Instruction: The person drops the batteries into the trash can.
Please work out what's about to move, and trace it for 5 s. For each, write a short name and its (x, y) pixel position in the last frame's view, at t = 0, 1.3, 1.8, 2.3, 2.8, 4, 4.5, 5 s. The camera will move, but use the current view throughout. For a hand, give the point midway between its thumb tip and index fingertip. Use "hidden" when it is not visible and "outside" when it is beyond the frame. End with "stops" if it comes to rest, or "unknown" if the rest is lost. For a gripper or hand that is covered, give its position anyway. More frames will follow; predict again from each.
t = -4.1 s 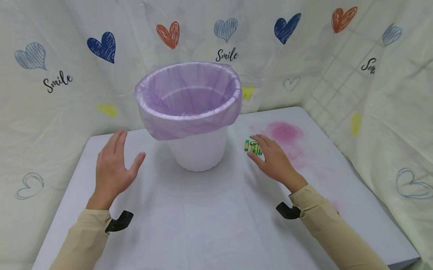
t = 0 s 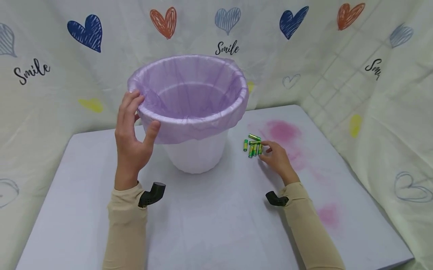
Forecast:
green and yellow battery: (260, 149) (260, 150) (263, 149) (263, 143) (263, 138) (263, 125) (260, 118) (259, 110)
right hand: (266, 150) (266, 149) (268, 148) (269, 143) (269, 139) (270, 126) (267, 119) (266, 111)

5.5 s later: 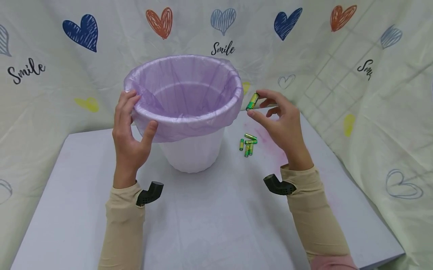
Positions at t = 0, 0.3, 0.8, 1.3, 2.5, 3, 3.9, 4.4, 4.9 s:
green and yellow battery: (252, 101) (249, 96) (243, 91) (234, 87) (222, 87) hidden hidden hidden hidden
left hand: (152, 107) (152, 108) (152, 107) (152, 107) (151, 107) (152, 108) (151, 107) (149, 108) (135, 109)
right hand: (259, 102) (255, 97) (248, 91) (239, 87) (229, 87) (231, 87) (241, 90) (245, 93) (251, 93)

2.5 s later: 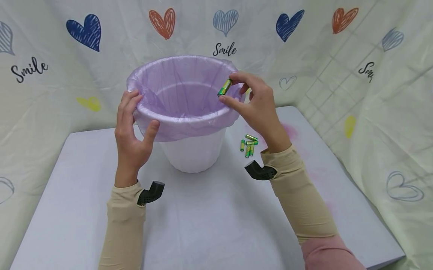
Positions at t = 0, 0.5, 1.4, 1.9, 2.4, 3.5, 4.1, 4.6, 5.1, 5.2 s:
left hand: (154, 107) (154, 107) (154, 107) (151, 108) (138, 108) (134, 106) (150, 108) stops
right hand: (231, 88) (233, 87) (243, 91) (247, 93) (252, 94) (260, 100) (265, 107) (266, 116) (265, 124) (266, 125)

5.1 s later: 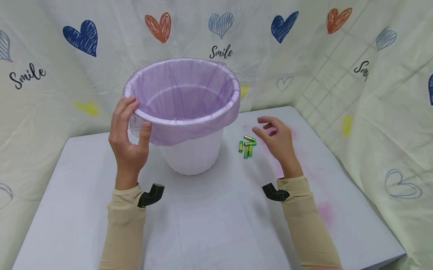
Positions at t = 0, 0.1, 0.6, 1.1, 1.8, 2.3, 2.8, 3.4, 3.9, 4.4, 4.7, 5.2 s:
right hand: (262, 124) (263, 125) (263, 130) (260, 134) (258, 140) (258, 145) (257, 149) (256, 151) (256, 151) (256, 150) (256, 149) (257, 143)

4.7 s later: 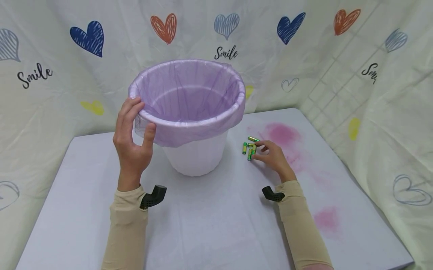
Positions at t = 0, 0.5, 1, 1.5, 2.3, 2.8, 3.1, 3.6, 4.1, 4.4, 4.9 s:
green and yellow battery: (254, 151) (255, 146) (256, 141) (255, 138) (255, 130) (257, 122) (257, 117) (256, 111) (255, 106) (254, 102) (247, 95)
right hand: (260, 151) (261, 145) (261, 142) (261, 139) (261, 131) (263, 124) (264, 119) (263, 113) (261, 107) (260, 103) (252, 97)

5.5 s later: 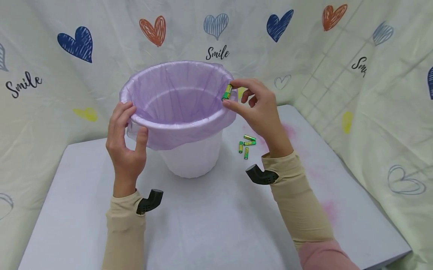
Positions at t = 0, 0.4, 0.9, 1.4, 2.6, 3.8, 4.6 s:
right hand: (233, 92) (230, 93) (231, 96) (236, 95) (250, 99) (259, 108) (266, 116)

